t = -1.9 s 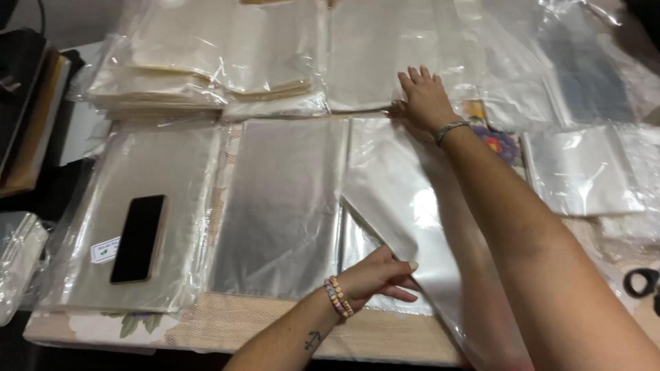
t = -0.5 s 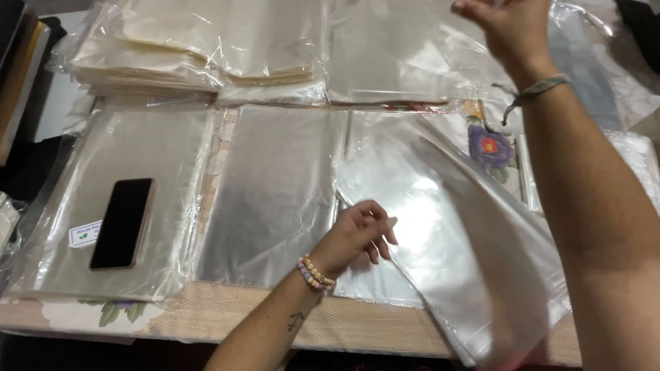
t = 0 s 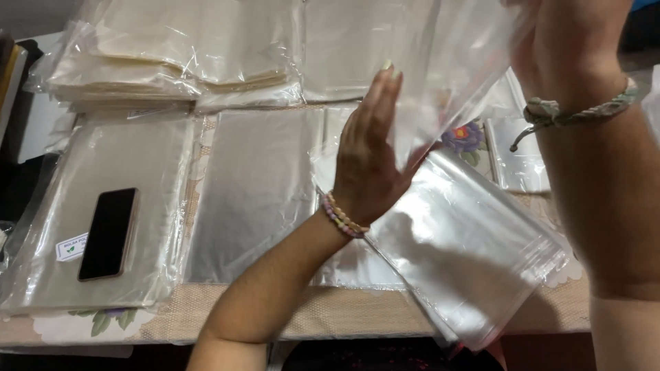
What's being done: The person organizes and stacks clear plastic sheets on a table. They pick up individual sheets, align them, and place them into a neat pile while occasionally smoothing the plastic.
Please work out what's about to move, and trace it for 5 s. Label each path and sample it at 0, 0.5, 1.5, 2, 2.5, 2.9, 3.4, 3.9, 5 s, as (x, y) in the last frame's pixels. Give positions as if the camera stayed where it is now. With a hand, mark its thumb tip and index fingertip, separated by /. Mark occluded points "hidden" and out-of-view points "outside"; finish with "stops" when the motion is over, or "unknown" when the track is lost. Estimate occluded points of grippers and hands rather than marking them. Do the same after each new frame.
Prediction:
single clear plastic sheet: (454, 67) (387, 88) (402, 196) (394, 203) (394, 214) (412, 206) (406, 187) (428, 182) (396, 99)
left hand: (437, 150)/(397, 87) (292, 27)/(283, 36) (272, 179)/(271, 185) (274, 209)/(275, 205) (263, 176)/(270, 171) (303, 115)/(307, 111) (353, 101)/(337, 106) (469, 244)/(462, 236) (320, 134)/(325, 104)

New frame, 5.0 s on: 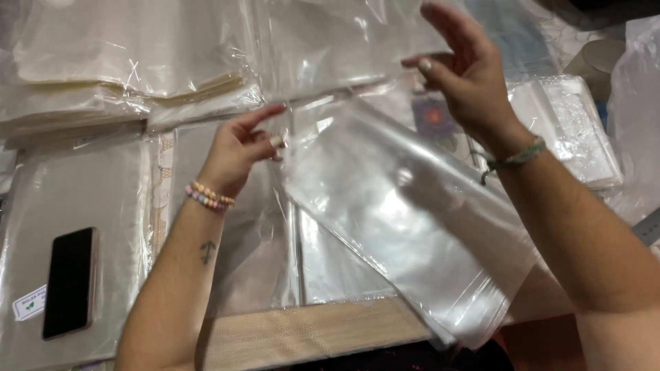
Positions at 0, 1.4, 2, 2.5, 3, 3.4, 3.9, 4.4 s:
single clear plastic sheet: (356, 93) (394, 40) (401, 81) (411, 132) (405, 235) (435, 240) (426, 239) (328, 104)
left hand: (281, 140)/(282, 107) (372, 81)/(366, 39) unknown

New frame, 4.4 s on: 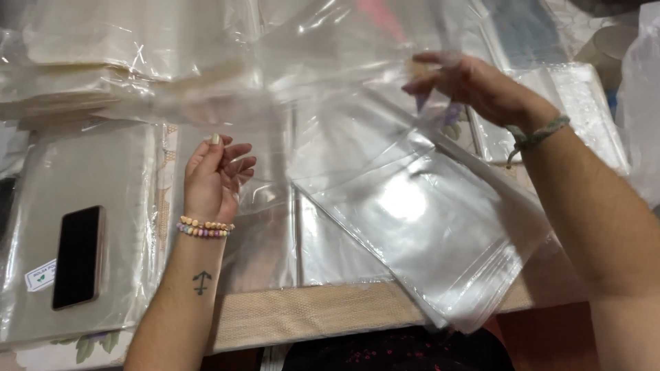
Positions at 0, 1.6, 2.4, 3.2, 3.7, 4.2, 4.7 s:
stack of clear plastic sheets: (421, 208) (421, 208) (418, 196) (427, 204) (360, 188) (305, 180) (305, 176)
single clear plastic sheet: (330, 88) (362, 40) hidden hidden hidden hidden hidden
left hand: (218, 140)/(227, 143) (228, 134)/(210, 105) (338, 124)/(318, 113) (338, 153)/(321, 140) (248, 187)/(227, 156) (210, 193)/(202, 182) (225, 178)/(221, 150)
right hand: (444, 61)/(414, 62) outside (534, 198)/(565, 167) (521, 237)/(516, 215) (454, 156)/(451, 141) (380, 142)/(389, 140) (388, 155)/(386, 151)

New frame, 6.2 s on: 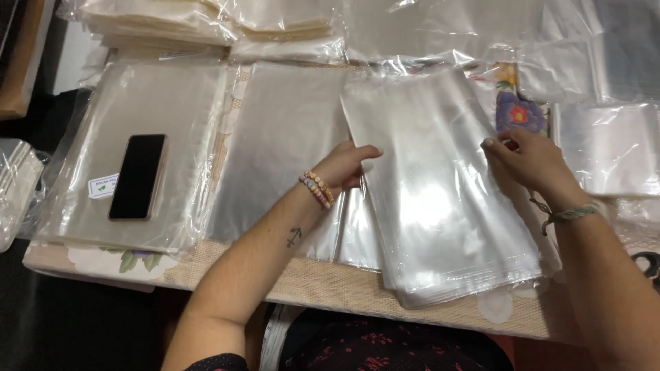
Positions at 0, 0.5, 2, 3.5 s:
stack of clear plastic sheets: (438, 188) (437, 194) (423, 189) (423, 189)
single clear plastic sheet: (433, 26) (433, 26) (433, 26) (429, 7)
left hand: (380, 151)/(373, 152) (402, 164)/(359, 135) (484, 72)/(496, 35) (430, 22)/(425, 9)
right hand: (485, 142)/(493, 149) (474, 150)/(485, 143) (515, 52)/(503, 27) outside

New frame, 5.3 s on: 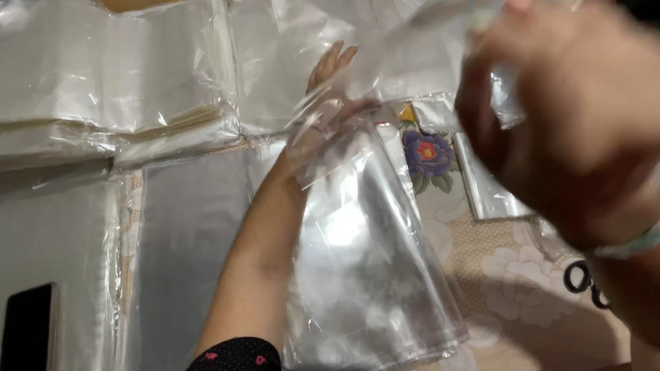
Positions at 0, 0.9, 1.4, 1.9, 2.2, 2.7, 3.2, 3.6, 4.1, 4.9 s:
single clear plastic sheet: (387, 88) (322, 206) (304, 185) (342, 234) (346, 235) (351, 232) (354, 228) (351, 232) (347, 228) (347, 222)
left hand: (354, 77)/(350, 53) (261, 161)/(258, 156) (206, 130)/(207, 117) (263, 194)/(242, 200) (257, 177)/(244, 163) (300, 255)/(280, 208) (297, 274)/(286, 225) (296, 279)/(290, 229) (297, 280)/(281, 225) (296, 277)/(275, 219)
right hand: (475, 120)/(451, 110) (373, 236)/(388, 177) (384, 260)/(381, 218) (426, 207)/(418, 198) (427, 232)/(439, 200) (420, 261)/(416, 243) (448, 256)/(443, 247) (444, 237)/(425, 225) (407, 196)/(391, 157) (406, 221)/(395, 162)

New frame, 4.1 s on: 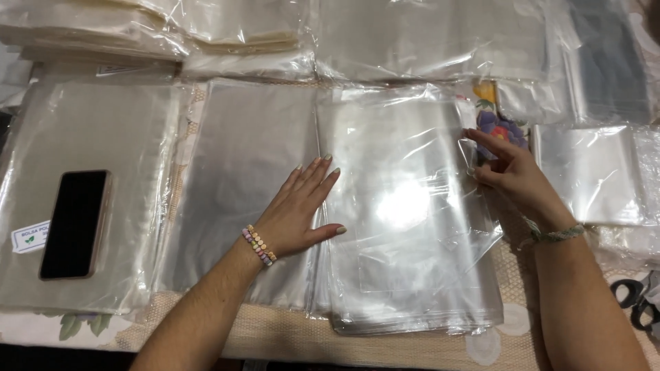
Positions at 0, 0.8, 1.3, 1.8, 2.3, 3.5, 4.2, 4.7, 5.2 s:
single clear plastic sheet: (404, 191) (409, 184) (408, 198) (414, 198) (415, 194) (415, 203) (400, 156) outside (431, 17)
left hand: (344, 228)/(339, 172) (342, 226)/(334, 164) (343, 223)/(335, 163) (343, 222)/(335, 162) (341, 221)/(334, 163) (344, 227)/(338, 168) (342, 231)/(329, 166) (332, 221)/(329, 172) (331, 218)/(332, 173)
right hand: (473, 174)/(466, 131) (469, 197)/(475, 135) (488, 287)/(482, 276) (512, 271)/(522, 256) (503, 249)/(506, 227) (491, 241)/(459, 225) (459, 170)/(448, 123) outside (608, 115)/(638, 79)

